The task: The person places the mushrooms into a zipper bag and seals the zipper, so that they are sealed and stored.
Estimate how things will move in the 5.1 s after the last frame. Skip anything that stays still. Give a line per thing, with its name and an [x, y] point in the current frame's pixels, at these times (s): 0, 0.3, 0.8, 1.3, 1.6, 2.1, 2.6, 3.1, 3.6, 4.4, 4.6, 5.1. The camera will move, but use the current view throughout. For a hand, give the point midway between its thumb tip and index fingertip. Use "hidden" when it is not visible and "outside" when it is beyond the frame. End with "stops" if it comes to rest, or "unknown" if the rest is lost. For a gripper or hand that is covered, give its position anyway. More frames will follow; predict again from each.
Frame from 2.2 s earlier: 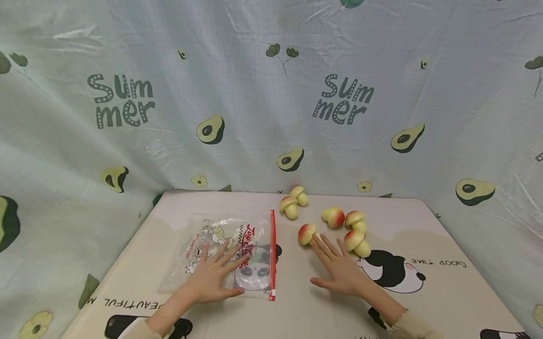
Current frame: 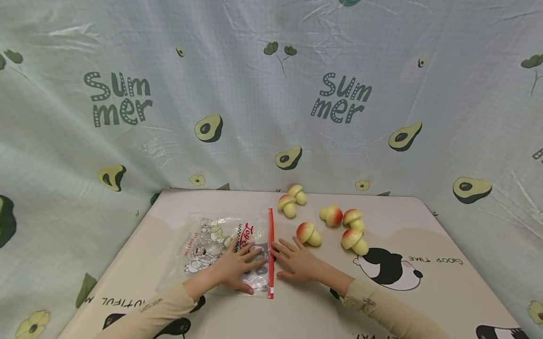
left hand: [257, 276] [257, 277] [256, 276] [257, 274] [256, 272] [254, 272] [252, 271] [251, 268] [251, 266] [259, 262] stops

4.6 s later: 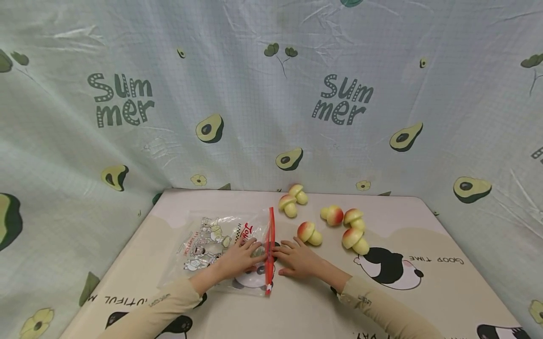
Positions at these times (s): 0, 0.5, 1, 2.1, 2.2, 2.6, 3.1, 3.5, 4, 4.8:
left hand: [260, 262] [258, 264] [257, 266] [249, 265] [249, 265] [249, 266] [250, 272] [250, 275] [248, 277] [251, 273]

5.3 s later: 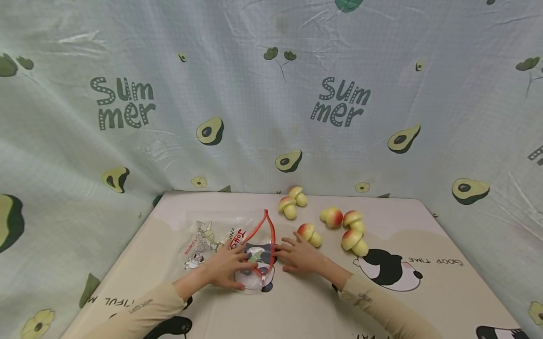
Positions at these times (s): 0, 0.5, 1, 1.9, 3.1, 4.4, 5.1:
right hand: [273, 261] [280, 252] [293, 241] [310, 240] [308, 239] [305, 242] [303, 242]

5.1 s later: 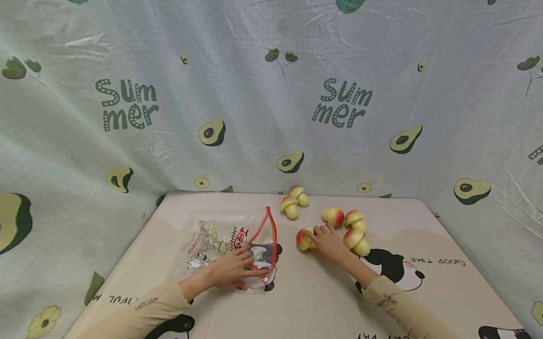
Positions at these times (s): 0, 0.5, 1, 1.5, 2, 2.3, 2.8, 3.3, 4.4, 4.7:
yellow toy mushroom with red cap: [307, 240] [305, 241] [301, 241] [296, 241] [289, 240] [287, 239] [280, 240] [274, 239] [267, 237] [265, 237]
right hand: [304, 242] [303, 242] [298, 242] [293, 242] [287, 242] [285, 241] [278, 241] [273, 240] [266, 236] [264, 237]

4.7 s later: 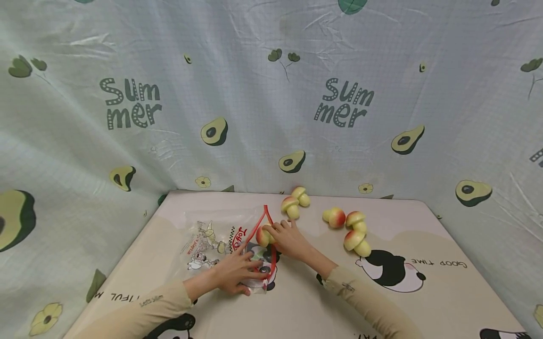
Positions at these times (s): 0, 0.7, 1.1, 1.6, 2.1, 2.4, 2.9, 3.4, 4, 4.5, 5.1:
right hand: [265, 236] [263, 240] [269, 243] [275, 250] [275, 251] [274, 253] [271, 251] [269, 250] [266, 246] stops

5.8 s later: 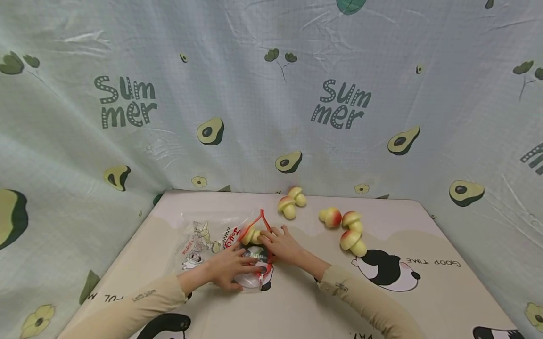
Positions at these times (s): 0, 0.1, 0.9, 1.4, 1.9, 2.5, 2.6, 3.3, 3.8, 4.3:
right hand: [260, 250] [259, 249] [256, 250] [255, 247] [256, 245] [254, 246] [254, 246] [259, 248] [268, 245] [283, 241]

